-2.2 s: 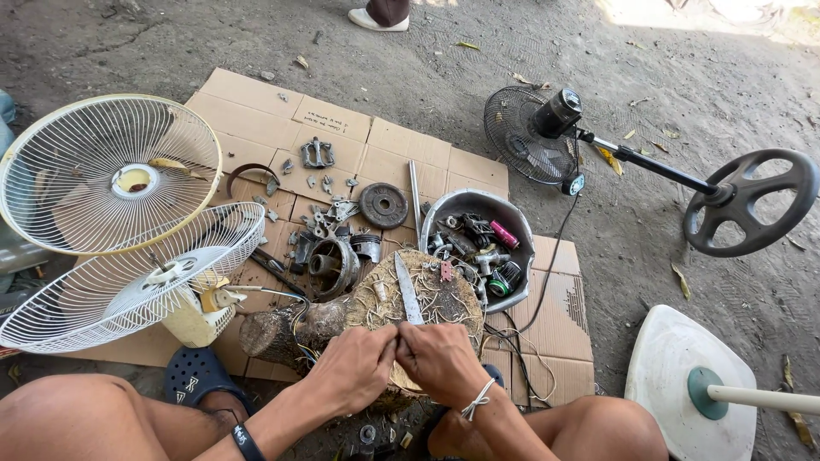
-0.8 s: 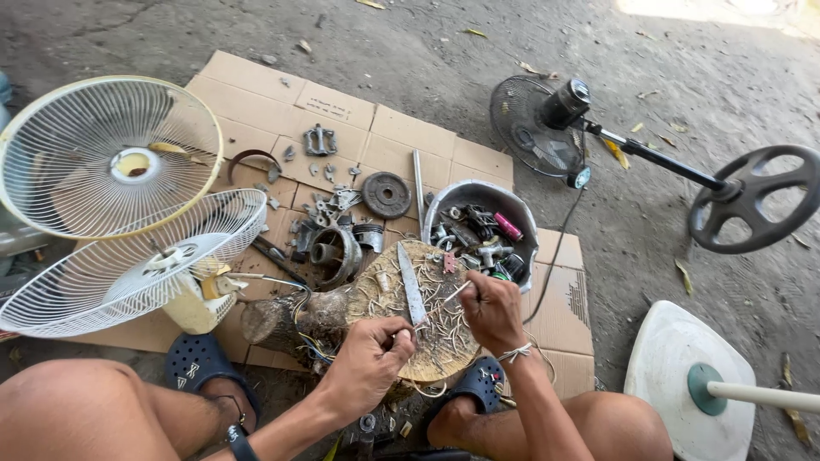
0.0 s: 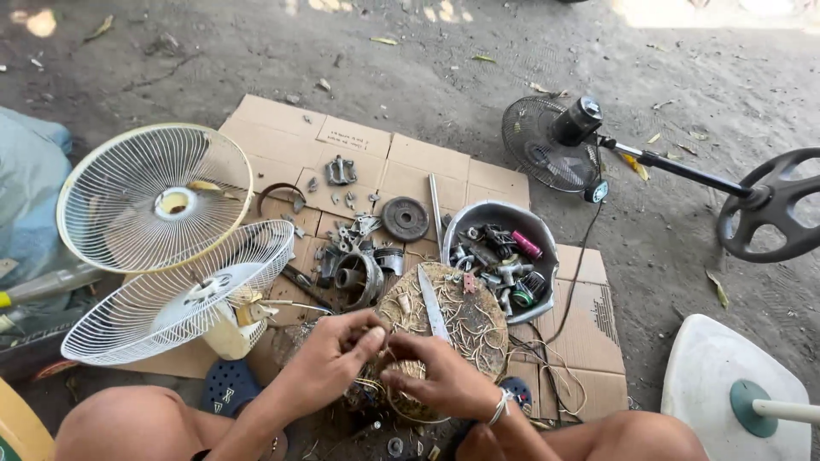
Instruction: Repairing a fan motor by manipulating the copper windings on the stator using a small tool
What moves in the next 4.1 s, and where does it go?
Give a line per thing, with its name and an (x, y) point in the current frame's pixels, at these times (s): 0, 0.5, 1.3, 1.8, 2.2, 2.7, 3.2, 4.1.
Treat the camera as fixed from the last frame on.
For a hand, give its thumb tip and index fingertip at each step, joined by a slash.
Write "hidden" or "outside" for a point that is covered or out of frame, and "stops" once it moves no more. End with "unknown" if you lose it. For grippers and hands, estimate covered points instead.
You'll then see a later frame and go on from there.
thin white insulated wire: (397, 410) (409, 387) (424, 357) (423, 353) (417, 353) (419, 355) (421, 345) (425, 348)
left hand: (383, 337)/(389, 349) (431, 378)/(425, 359) (414, 359)/(414, 359) (425, 375)/(425, 377) (415, 381)/(416, 383) (405, 377)/(414, 357) (408, 371)/(414, 368) (407, 369)/(414, 359)
right hand: (382, 381)/(374, 362) (437, 366)/(435, 365) (442, 365)/(440, 356) (424, 375)/(430, 375) (427, 378)/(424, 384) (424, 381)/(426, 378) (427, 377)/(423, 372) (421, 374)/(419, 376)

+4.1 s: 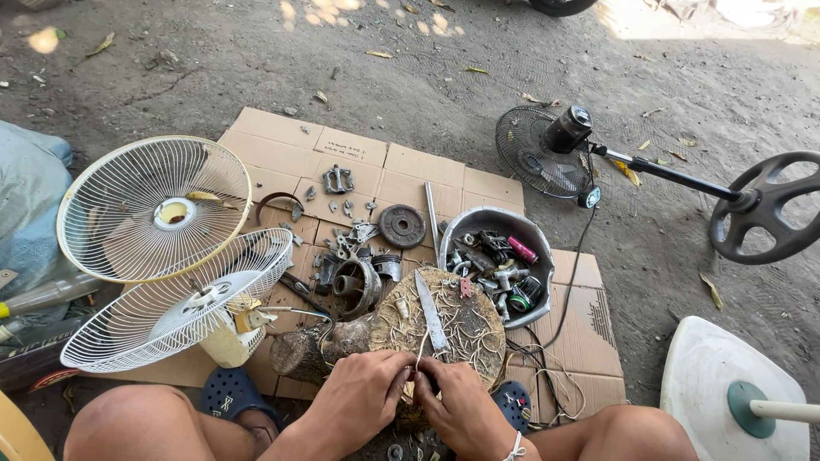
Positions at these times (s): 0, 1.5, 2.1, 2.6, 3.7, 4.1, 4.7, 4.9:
thin white insulated wire: (420, 352) (459, 425) (404, 368) (410, 366) (429, 376) (415, 364) (418, 350) (414, 340)
left hand: (403, 374)/(410, 363) (351, 367)/(346, 388) (404, 380)/(388, 396) (397, 371)/(396, 361) (405, 391)/(407, 384) (401, 380)/(406, 376) (400, 375)/(401, 375) (400, 372)/(399, 376)
right hand: (417, 378)/(415, 381) (572, 325)/(558, 325) (414, 378)/(406, 332) (433, 370)/(418, 367) (443, 380)/(431, 377) (426, 362)/(429, 350) (407, 370)/(407, 379) (410, 368)/(404, 359)

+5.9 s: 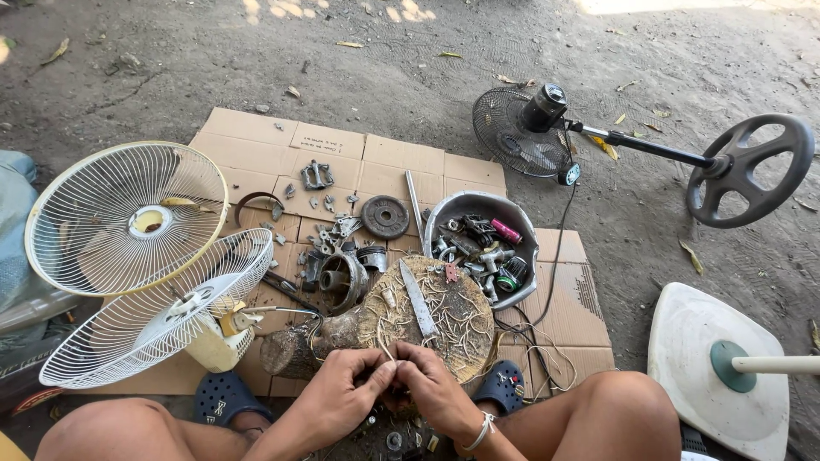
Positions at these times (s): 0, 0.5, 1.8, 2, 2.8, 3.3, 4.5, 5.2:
thin white insulated wire: (386, 348) (400, 368) (399, 399) (369, 376) (392, 374) (390, 388) (377, 392) (498, 411)
left hand: (393, 370)/(384, 394) (405, 372)/(399, 404) (372, 378)/(349, 404) (357, 379)/(361, 402) (374, 385)/(377, 384) (375, 375)/(378, 372) (369, 376)/(372, 373) (363, 385)/(365, 376)
right hand: (395, 366)/(382, 375) (406, 369)/(418, 376) (424, 346)/(405, 313) (384, 392)/(369, 374) (419, 373)/(413, 379) (386, 360)/(399, 344) (386, 365)/(402, 374) (375, 381)/(389, 384)

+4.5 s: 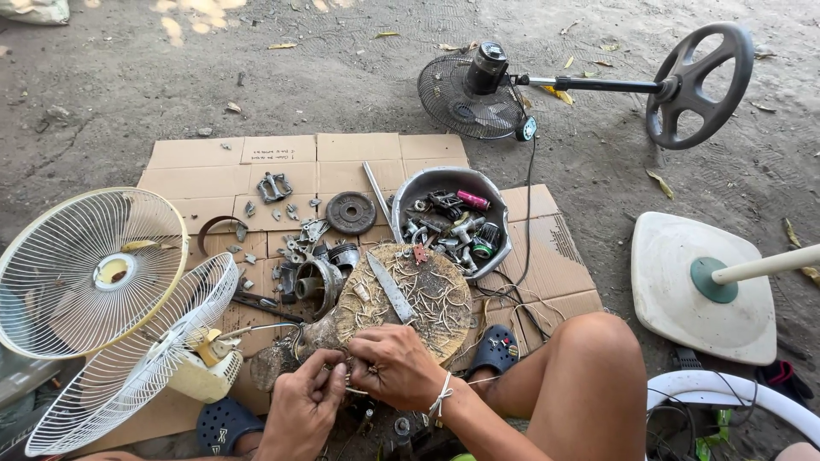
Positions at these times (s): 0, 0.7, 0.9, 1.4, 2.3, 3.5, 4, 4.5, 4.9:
thin white insulated wire: (352, 388) (478, 379) (480, 379) (390, 377) (339, 350) (356, 369) (345, 356) (345, 348) (345, 347)
left hand: (344, 374)/(348, 370) (342, 384)/(343, 374) (338, 379)/(337, 375) (318, 389)/(324, 386) (322, 372)/(324, 356) (342, 388)/(348, 385) (336, 378)/(342, 371) stops
right hand: (354, 360)/(372, 365) (349, 377)/(364, 378) (344, 371)/(362, 376) (434, 290)/(426, 300) (358, 354)/(357, 347) (371, 365)/(364, 360) (354, 364)/(352, 366) (346, 367)/(344, 360) (346, 366)/(345, 358)

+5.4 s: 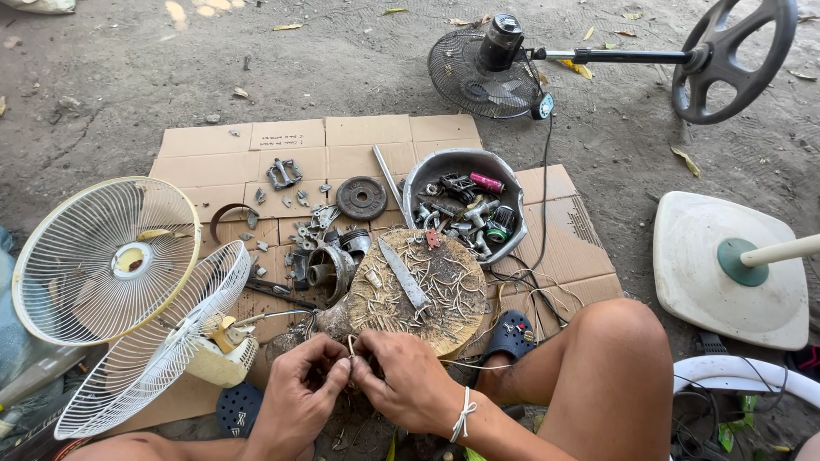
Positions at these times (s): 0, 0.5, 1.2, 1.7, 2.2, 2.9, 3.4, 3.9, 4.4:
thin white insulated wire: (351, 343) (351, 338) (348, 335) (345, 329) (392, 401) (340, 363) (354, 356) stops
left hand: (345, 368)/(346, 370) (352, 362)/(351, 364) (339, 359)/(338, 365) (347, 371)/(342, 378) (239, 375)/(247, 376) (323, 368)/(325, 375) (335, 366)/(345, 348) (336, 362)/(340, 353) (346, 361)/(350, 354)
right hand: (354, 361)/(365, 362) (354, 362)/(368, 371) (348, 359)/(350, 362) (351, 367)/(360, 365) (567, 205)/(564, 210) (365, 367)/(350, 358) (375, 361)/(368, 356) (371, 361)/(369, 358) (356, 372)/(347, 333)

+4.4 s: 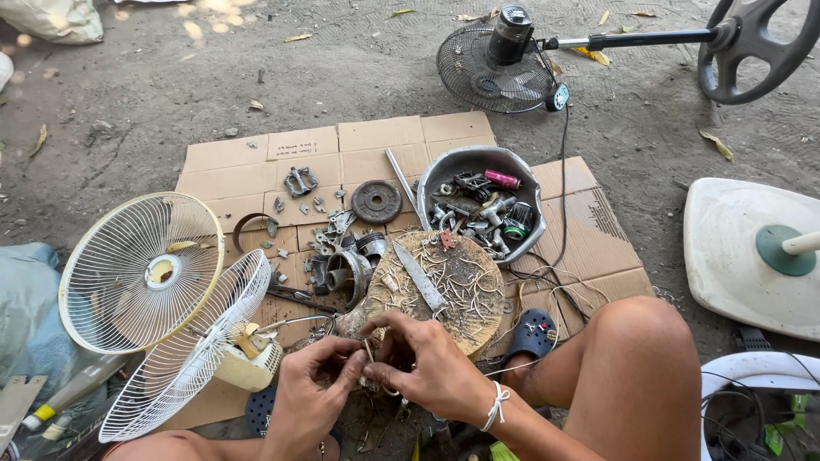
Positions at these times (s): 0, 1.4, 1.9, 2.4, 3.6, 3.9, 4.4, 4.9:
thin white insulated wire: (369, 351) (361, 365) (336, 309) (355, 315) (385, 350) (383, 324) (389, 320) (382, 319)
left hand: (363, 362)/(367, 355) (347, 361)/(359, 336) (324, 337)/(325, 335) (337, 351)/(339, 351) (364, 370)/(372, 365) (367, 359)/(373, 353) (372, 363)/(375, 359) (366, 359)/(368, 365)
right hand: (371, 372)/(362, 334) (383, 361)/(368, 353) (415, 342)/(406, 327) (401, 335)/(397, 293) (415, 343)/(398, 342) (380, 346)/(399, 347) (376, 358)/(383, 355) (377, 356)/(379, 354)

